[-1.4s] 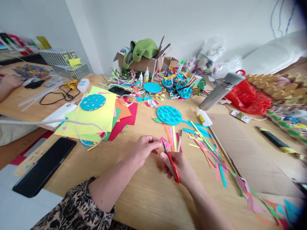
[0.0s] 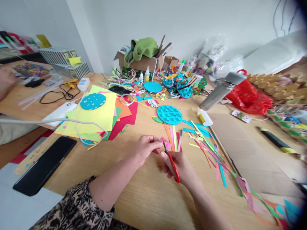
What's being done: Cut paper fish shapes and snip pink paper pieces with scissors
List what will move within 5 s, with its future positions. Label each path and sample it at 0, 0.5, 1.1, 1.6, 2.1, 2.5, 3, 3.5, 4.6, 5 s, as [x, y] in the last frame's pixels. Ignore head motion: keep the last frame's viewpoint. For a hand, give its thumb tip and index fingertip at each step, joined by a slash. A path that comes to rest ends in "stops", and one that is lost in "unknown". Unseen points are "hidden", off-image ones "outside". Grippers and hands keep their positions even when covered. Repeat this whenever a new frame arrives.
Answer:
red-handled scissors: [172, 162] [172, 162] [172, 162] [172, 162] [172, 163] [173, 162] [173, 162] [172, 162] [189, 153] [193, 153]
left hand: [165, 144]/[161, 145] [164, 145]/[163, 145] [164, 144]/[162, 145] [165, 145]/[163, 145] [164, 144]/[163, 145] [165, 144]/[163, 145] [164, 144]/[163, 144] [164, 144]/[162, 144] [151, 139]/[151, 138] [156, 142]/[156, 143]
right hand: [157, 152]/[165, 167] [158, 153]/[164, 168] [158, 153]/[165, 168] [158, 153]/[164, 168] [158, 153]/[165, 168] [158, 153]/[165, 168] [158, 153]/[166, 168] [158, 153]/[166, 168] [178, 141]/[177, 158] [184, 139]/[179, 156]

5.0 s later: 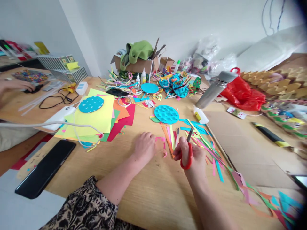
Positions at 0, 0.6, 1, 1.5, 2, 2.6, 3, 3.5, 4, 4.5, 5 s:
red-handled scissors: [188, 149] [188, 147] [184, 149] [179, 152] [182, 153] [169, 158] stops
pink paper piece: [161, 144] [156, 146] [160, 146] [159, 161] [155, 139] [156, 138] [159, 142] stops
left hand: [154, 142]/[154, 143] [163, 151]/[158, 150] [161, 152]/[164, 146] [163, 151]/[160, 151] [157, 137]/[155, 138] [157, 137]/[156, 138] [160, 140]/[158, 142] [161, 142]/[160, 144] stops
right hand: [179, 137]/[175, 154] [174, 139]/[173, 141] [169, 145]/[172, 148] [166, 153]/[168, 153] [172, 143]/[170, 151] [155, 150]/[164, 164] [154, 154]/[164, 167] stops

